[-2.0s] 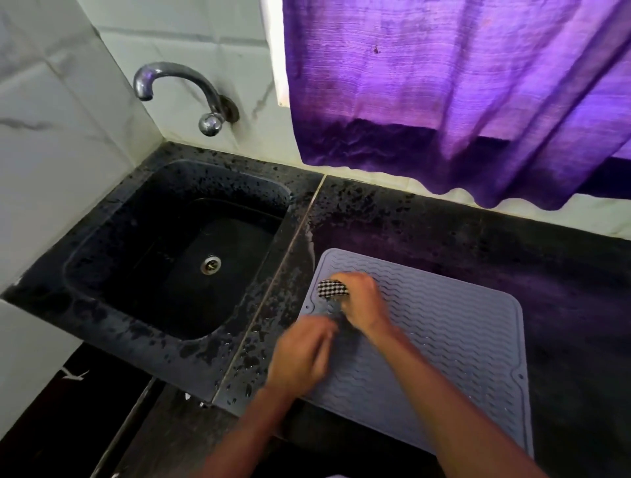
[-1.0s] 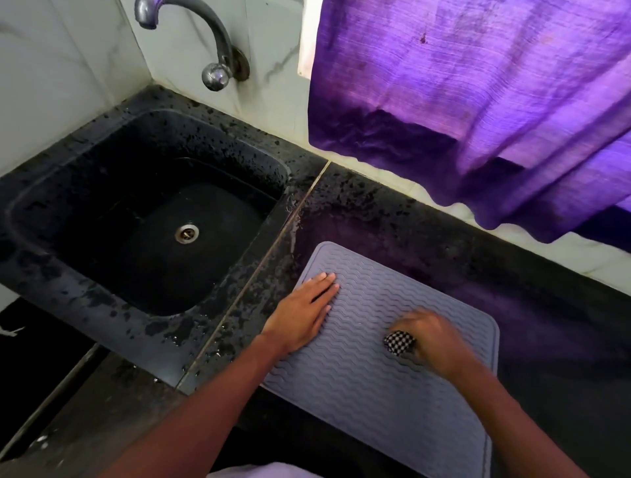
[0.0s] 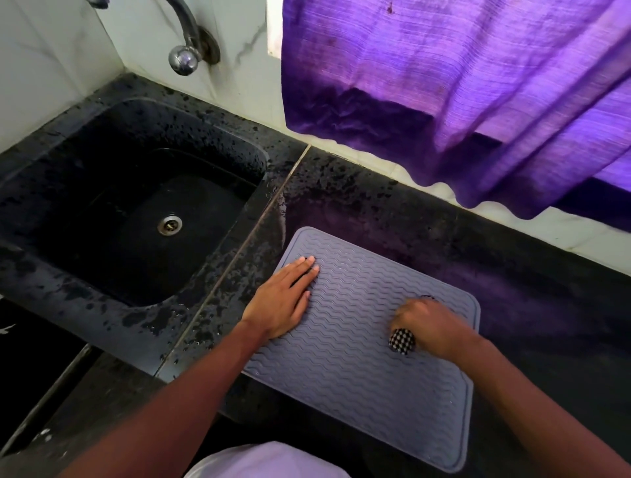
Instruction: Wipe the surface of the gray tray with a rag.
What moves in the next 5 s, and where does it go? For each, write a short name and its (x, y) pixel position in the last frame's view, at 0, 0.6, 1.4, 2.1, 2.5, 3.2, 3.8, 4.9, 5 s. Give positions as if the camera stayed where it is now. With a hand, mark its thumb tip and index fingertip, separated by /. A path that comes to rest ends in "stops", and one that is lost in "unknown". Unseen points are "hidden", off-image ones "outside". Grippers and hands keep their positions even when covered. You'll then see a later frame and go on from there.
black and white checkered rag: (401, 340) (371, 322) (408, 322) (431, 364) (432, 349) (485, 381) (465, 364) (471, 391) (465, 399)
left hand: (307, 290)/(314, 267) (307, 292)/(313, 268) (307, 292)/(313, 267) (307, 291)/(313, 266) (309, 292)/(313, 266) (307, 293)/(310, 268) (440, 343)/(472, 325) (455, 368)/(473, 332) (451, 366)/(473, 332)
right hand: (407, 337)/(388, 334) (381, 322)/(359, 315) (415, 335)/(402, 317) (442, 394)/(431, 358) (437, 368)/(427, 337) (501, 408)/(487, 376) (473, 383)/(466, 354) (486, 412)/(469, 377) (480, 429)/(466, 386)

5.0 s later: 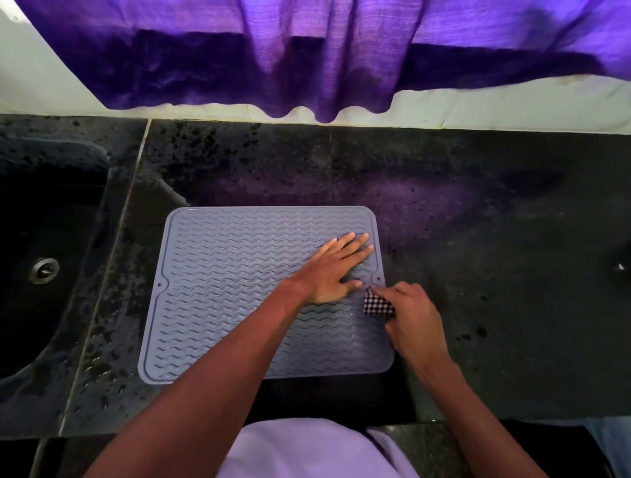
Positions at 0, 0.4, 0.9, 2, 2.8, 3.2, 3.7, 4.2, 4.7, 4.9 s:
black and white checkered rag: (378, 303) (380, 359) (383, 307) (273, 356) (236, 374) (292, 359) (208, 366) (354, 348) (247, 338) (220, 352)
left hand: (361, 280)/(371, 240) (356, 276)/(371, 240) (365, 282)/(368, 246) (185, 307)/(188, 285) (167, 314)/(176, 286) (169, 311)/(177, 287) (178, 299)/(182, 277) stops
right hand: (396, 322)/(375, 291) (407, 399)/(382, 350) (394, 321)/(374, 297) (276, 369)/(262, 346) (258, 391)/(225, 368) (313, 385)/(285, 351) (226, 366)/(208, 355) (378, 372)/(350, 335) (263, 360)/(242, 324) (232, 350)/(220, 340)

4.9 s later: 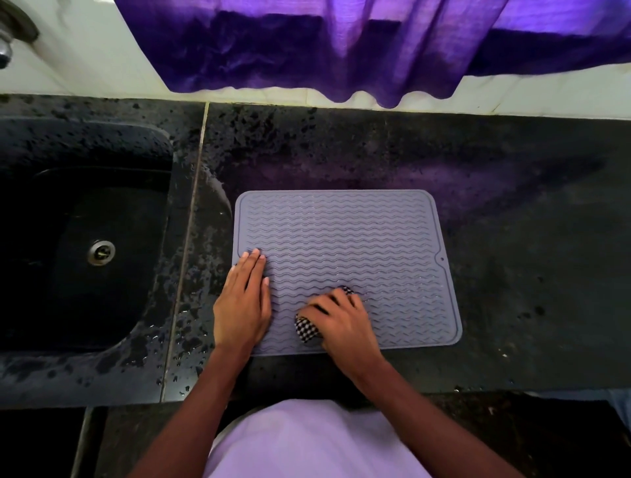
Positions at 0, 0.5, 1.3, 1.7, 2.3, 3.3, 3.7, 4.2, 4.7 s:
black and white checkered rag: (308, 327) (410, 319) (311, 316) (382, 310) (419, 286) (372, 302) (466, 282) (407, 276) (437, 281)
left hand: (262, 278)/(257, 256) (260, 280)/(257, 257) (273, 280)/(263, 248) (271, 279)/(263, 249) (271, 279)/(263, 249) (274, 278)/(263, 250) stops
right hand: (322, 325)/(304, 317) (427, 340)/(404, 306) (329, 321)/(306, 303) (401, 326)/(379, 299) (438, 308)/(417, 275) (390, 321)/(371, 294) (464, 293)/(461, 269) (420, 287)/(398, 276) (461, 304)/(435, 281)

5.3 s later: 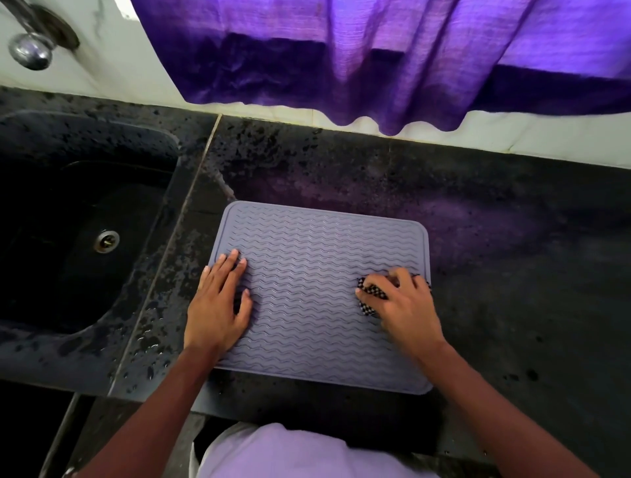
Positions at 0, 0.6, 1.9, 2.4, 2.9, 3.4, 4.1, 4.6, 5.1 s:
black and white checkered rag: (371, 297) (388, 284) (388, 292) (396, 268) (377, 263) (347, 251) (413, 255) (378, 260) (391, 248)
left hand: (245, 290)/(241, 260) (246, 290)/(241, 261) (245, 291)/(240, 261) (247, 290)/(241, 260) (247, 290)/(241, 260) (247, 290)/(242, 260) (247, 291)/(242, 261) (257, 290)/(247, 253) (259, 290)/(247, 254)
right hand: (386, 311)/(364, 292) (418, 306)/(395, 268) (412, 306)/(390, 280) (413, 290)/(393, 253) (397, 271)/(384, 254) (366, 260)/(348, 236) (429, 271)/(415, 240) (396, 270)/(379, 249) (408, 257)/(391, 230)

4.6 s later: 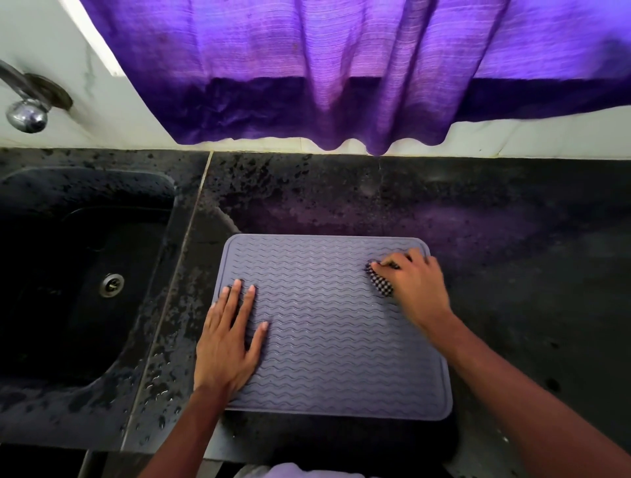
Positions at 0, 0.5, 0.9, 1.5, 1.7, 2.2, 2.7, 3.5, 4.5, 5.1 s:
black and white checkered rag: (381, 280) (391, 267) (352, 274) (408, 270) (342, 285) (422, 293) (346, 299) (336, 303) (341, 318) (438, 322)
right hand: (400, 288)/(380, 268) (409, 275)/(389, 250) (376, 283)/(353, 260) (424, 286)/(405, 255) (361, 294)/(340, 270) (437, 305)/(419, 279) (363, 304)/(344, 283) (354, 316)/(334, 287) (359, 338)/(339, 305) (458, 341)/(432, 305)

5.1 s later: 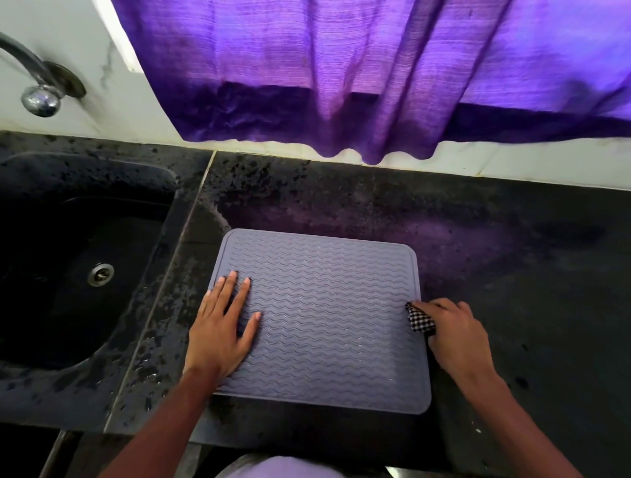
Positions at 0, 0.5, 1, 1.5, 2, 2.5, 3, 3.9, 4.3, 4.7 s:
black and white checkered rag: (420, 319) (336, 324) (421, 331) (335, 316) (392, 322) (377, 321) (388, 326) (385, 338) (387, 320) (357, 327)
right hand: (438, 338)/(415, 303) (350, 341)/(335, 311) (439, 348)/(419, 316) (351, 329)/(337, 303) (412, 335)/(400, 310) (395, 351)/(379, 302) (398, 326)/(386, 309) (403, 346)/(373, 336) (391, 314)/(373, 314) (363, 320)/(340, 321)

